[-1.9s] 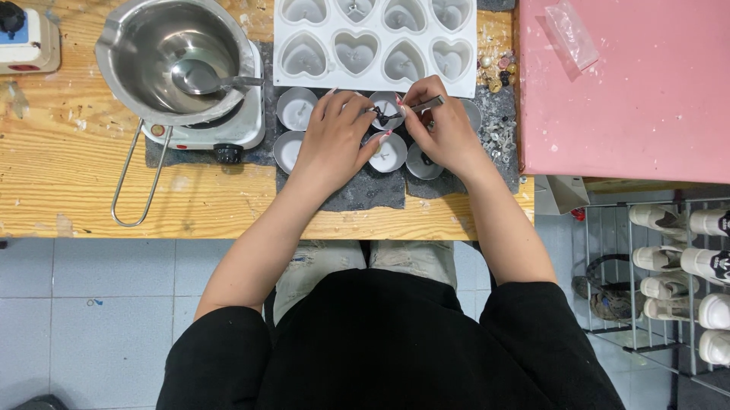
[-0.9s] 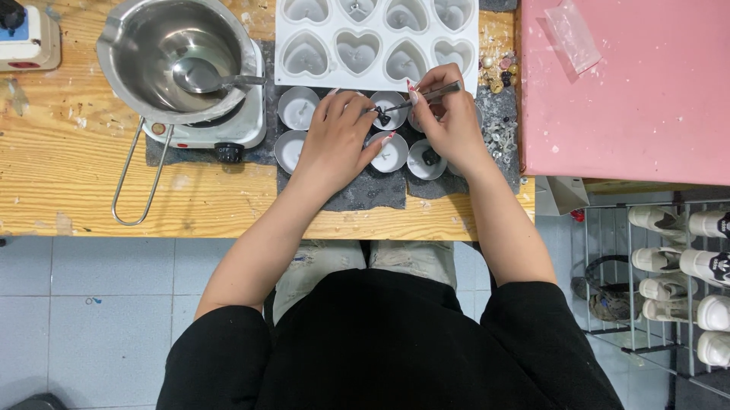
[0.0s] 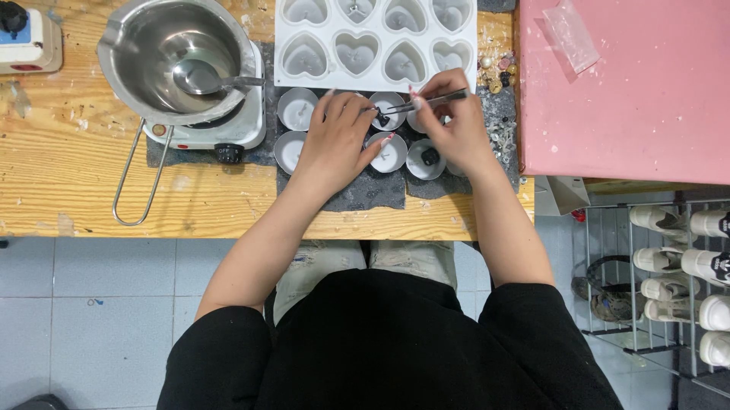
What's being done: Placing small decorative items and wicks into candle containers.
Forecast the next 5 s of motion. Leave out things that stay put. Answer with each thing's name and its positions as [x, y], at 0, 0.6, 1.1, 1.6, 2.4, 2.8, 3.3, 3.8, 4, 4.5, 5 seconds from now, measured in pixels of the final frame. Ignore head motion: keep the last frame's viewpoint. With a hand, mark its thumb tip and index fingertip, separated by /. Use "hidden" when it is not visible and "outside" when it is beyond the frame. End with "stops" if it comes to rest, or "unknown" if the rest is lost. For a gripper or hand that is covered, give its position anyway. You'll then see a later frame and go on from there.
metal tweezers: [425, 102] [588, 50] [554, 66] [545, 67] [538, 60] [385, 136] [378, 134] [376, 136] [374, 137] [375, 136] [381, 131]
black bow charm: [504, 79] [504, 79] [504, 79] [504, 79] [491, 58] [350, 144] [340, 150] stops
left hand: [378, 144]/[372, 112] [385, 146]/[388, 116] [434, 158]/[438, 128] [410, 151]/[416, 117] [352, 181]/[323, 133] [350, 176]/[327, 136] [349, 177]/[327, 147] stops
right hand: [414, 104]/[426, 91] [581, 41]/[598, 43] [546, 58]/[561, 63] [536, 61]/[552, 62] [528, 53]/[543, 51] [376, 140]/[379, 125] [368, 143]/[371, 130] [364, 145]/[369, 133] [364, 146]/[367, 133] [364, 145]/[367, 132] [369, 141]/[372, 127]

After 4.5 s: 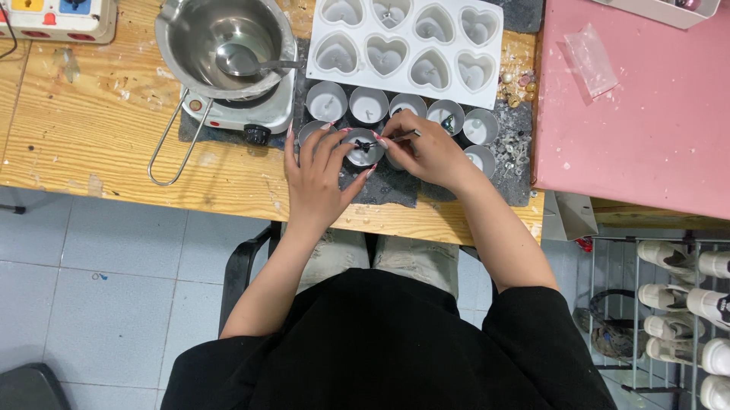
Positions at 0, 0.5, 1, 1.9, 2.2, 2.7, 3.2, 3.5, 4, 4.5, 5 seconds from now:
metal tweezers: [394, 139] [399, 135] [595, 69] [556, 68] [558, 69] [559, 77] [419, 94] [395, 92] [396, 93] [393, 94] [388, 96]
pink bead: hidden hidden hidden [523, 79] [521, 78] [506, 78] [380, 107] [358, 114] hidden hidden hidden
left hand: [364, 175]/[348, 145] [365, 173]/[348, 143] [380, 182]/[373, 151] [380, 177]/[376, 153] [377, 176]/[372, 151] [368, 172]/[364, 150] [362, 163]/[353, 137] [368, 156]/[354, 118] [376, 142]/[360, 99] stops
right hand: [382, 146]/[386, 135] [387, 143]/[392, 131] [588, 59]/[602, 62] [551, 62]/[570, 61] [555, 62]/[572, 61] [554, 68]/[572, 67] [407, 89]/[419, 80] [388, 86]/[403, 76] [390, 90]/[399, 78] [388, 92]/[397, 81] [384, 95]/[393, 83]

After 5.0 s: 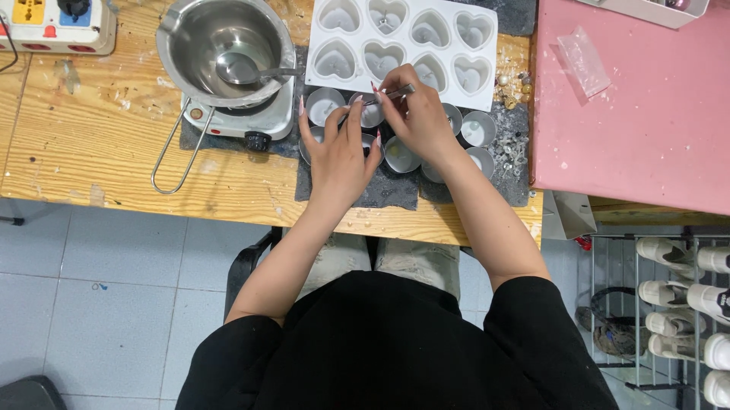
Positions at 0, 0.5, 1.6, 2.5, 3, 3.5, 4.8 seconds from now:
metal tweezers: [383, 98] [382, 97] [560, 76] [556, 71] [552, 70] [553, 69] [336, 126]
gray-purple bead: hidden hidden hidden [529, 79] [529, 79] [526, 78] [312, 144]
left hand: [376, 143]/[355, 102] [377, 142]/[357, 102] [399, 157]/[405, 134] [398, 158]/[405, 139] [399, 158]/[405, 140] [398, 159]/[403, 140] [335, 177]/[305, 147]
right hand: [380, 96]/[388, 85] [379, 96]/[387, 85] [557, 74]/[572, 67] [551, 67]/[564, 66] [547, 66]/[563, 64] [548, 64]/[562, 63] [327, 126]/[337, 115]

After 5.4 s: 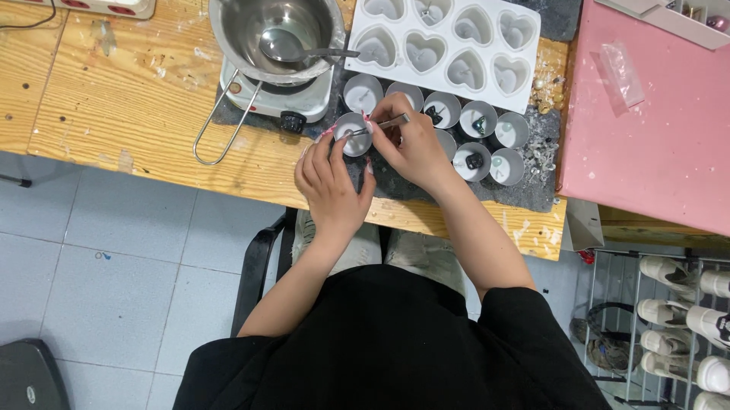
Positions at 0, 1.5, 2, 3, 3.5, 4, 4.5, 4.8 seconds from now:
metal tweezers: [375, 126] [634, 73] [597, 77] [586, 78] [589, 80] [619, 101] [543, 138] [548, 141]
left hand: [367, 169]/[339, 138] [458, 186]/[468, 151] [466, 189]/[479, 167] [466, 187]/[477, 170] [436, 170]/[440, 149] [448, 169]/[457, 142] [494, 173]/[500, 144] [490, 169]/[498, 142]
right hand: [369, 127]/[378, 114] [627, 62]/[644, 69] [592, 74]/[609, 76] [583, 74]/[600, 72] [586, 75]/[601, 71] [608, 85]/[626, 89] [539, 134]/[558, 124] [541, 136]/[562, 125]

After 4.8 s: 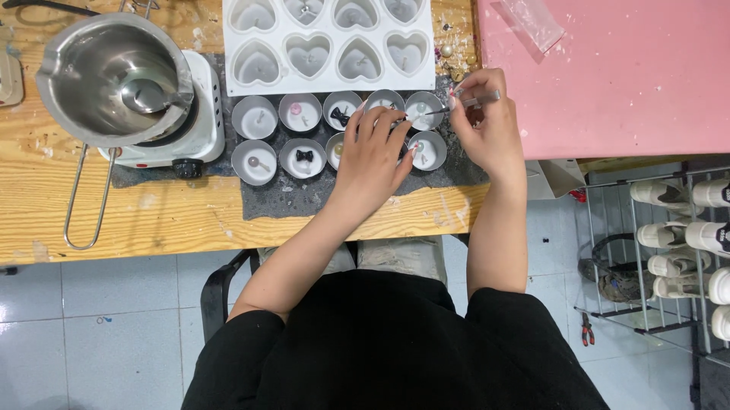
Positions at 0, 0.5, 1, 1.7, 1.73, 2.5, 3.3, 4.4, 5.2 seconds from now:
metal tweezers: [461, 105] [457, 107] [458, 110] [455, 110] [455, 110] [467, 99] [528, 53] [508, 38] [428, 63]
yellow bead: hidden hidden hidden hidden hidden hidden hidden [477, 55] [371, 82]
left hand: [409, 153]/[407, 123] [410, 155]/[407, 124] [410, 156]/[407, 123] [411, 156]/[408, 123] [411, 156]/[408, 124] [410, 158]/[408, 124] [412, 161]/[410, 128] [413, 162]/[413, 129] [353, 197]/[350, 170]
right hand: [453, 102]/[469, 84] [449, 106]/[462, 89] [449, 108]/[463, 90] [445, 112]/[454, 97] [445, 112]/[454, 96] [460, 93]/[476, 81] [517, 43]/[538, 37] [501, 33]/[518, 18] [413, 51]/[434, 37]

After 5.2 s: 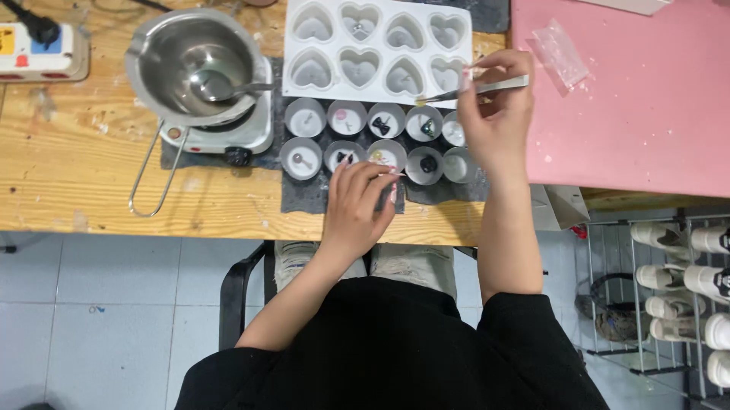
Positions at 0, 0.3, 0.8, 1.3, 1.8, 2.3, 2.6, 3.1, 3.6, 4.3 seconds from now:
metal tweezers: [477, 90] [361, 96] [338, 93] [439, 140] [431, 153] stops
yellow bead: [421, 101] [326, 117] [320, 119] [404, 158] [397, 165] stops
left hand: [390, 202]/[392, 177] [353, 189]/[326, 152] [350, 181]/[325, 149] [382, 193]/[373, 162] [389, 188]/[384, 167] [386, 185]/[382, 169] [391, 188]/[386, 172] [391, 185]/[387, 169] [391, 184]/[385, 169] [389, 182]/[385, 161]
right hand: [464, 78]/[486, 69] [348, 94]/[355, 79] [327, 96]/[333, 74] [427, 141]/[436, 122] [422, 155]/[429, 137] [419, 157]/[425, 136] [418, 158]/[422, 134] [417, 158]/[422, 135] [416, 155]/[423, 136] [416, 150]/[427, 130]

